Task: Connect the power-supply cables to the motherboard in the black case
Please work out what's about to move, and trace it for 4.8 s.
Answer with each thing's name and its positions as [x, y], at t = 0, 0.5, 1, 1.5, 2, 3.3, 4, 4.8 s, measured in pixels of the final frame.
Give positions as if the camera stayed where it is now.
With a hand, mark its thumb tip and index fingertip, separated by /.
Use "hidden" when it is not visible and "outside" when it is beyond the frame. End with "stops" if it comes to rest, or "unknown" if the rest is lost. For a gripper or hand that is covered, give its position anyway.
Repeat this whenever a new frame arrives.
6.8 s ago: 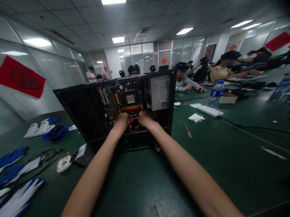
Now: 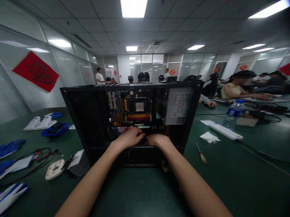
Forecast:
multicolored power-supply cable bundle: [145, 138] [137, 131] [138, 137] [138, 130] [134, 146] [140, 129] [135, 132] [140, 133]
left hand: [145, 134]/[142, 141] [135, 119]/[136, 124] [136, 119]/[139, 130] [130, 112]/[130, 122] [133, 116]/[129, 129] [133, 122]/[134, 120] [136, 121]/[137, 126] [138, 125]/[139, 133]
right hand: [147, 146]/[147, 145] [139, 119]/[139, 127] [142, 117]/[142, 129] [146, 114]/[144, 128] [127, 133]/[133, 137] [148, 116]/[148, 120] [140, 121]/[142, 126] [141, 120]/[141, 120]

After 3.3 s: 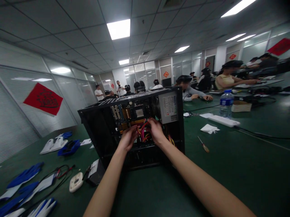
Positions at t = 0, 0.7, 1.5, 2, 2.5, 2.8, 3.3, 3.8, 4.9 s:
multicolored power-supply cable bundle: [143, 132] [140, 135] [144, 135] [144, 137] [145, 138] [145, 136] [145, 134] [144, 135] [146, 138]
left hand: [136, 127]/[137, 126] [139, 126]/[141, 130] [141, 129]/[143, 136] [142, 132]/[144, 138] [141, 136]/[141, 142] [142, 134]/[141, 138] [141, 132]/[140, 135] [141, 132]/[141, 134] [143, 136]/[141, 139]
right hand: [148, 120]/[149, 123] [142, 125]/[144, 129] [142, 124]/[143, 125] [142, 126]/[142, 125] [146, 132]/[150, 135] [145, 131]/[149, 134] [145, 130]/[147, 134] [146, 129]/[148, 133] [150, 134]/[148, 134]

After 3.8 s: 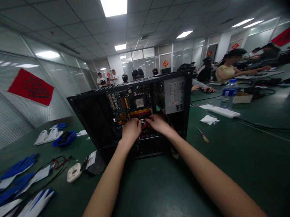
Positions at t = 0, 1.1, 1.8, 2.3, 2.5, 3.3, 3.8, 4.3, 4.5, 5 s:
right hand: [146, 120]/[148, 124] [151, 124]/[148, 125] stops

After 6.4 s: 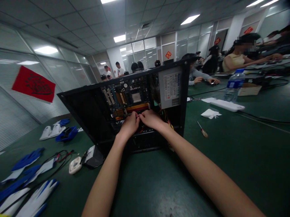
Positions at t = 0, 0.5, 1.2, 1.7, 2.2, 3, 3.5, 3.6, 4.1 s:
multicolored power-supply cable bundle: [141, 125] [141, 125] [142, 125] [143, 127] [142, 125] [133, 118] [131, 118] [131, 119] [130, 128]
left hand: [139, 118]/[138, 118] [140, 119]/[140, 120] [140, 124]/[140, 127] [142, 122]/[141, 127] [140, 115]/[141, 123] [118, 107]/[127, 110] [112, 106]/[122, 106] [113, 106]/[124, 107] [118, 103]/[125, 115]
right hand: [140, 115]/[142, 119] [139, 115]/[141, 120] [141, 122]/[144, 125] [144, 132]/[144, 129] [141, 115]/[139, 120] [141, 107]/[139, 107] [141, 110]/[139, 107] [140, 110]/[139, 106] [134, 113]/[134, 113]

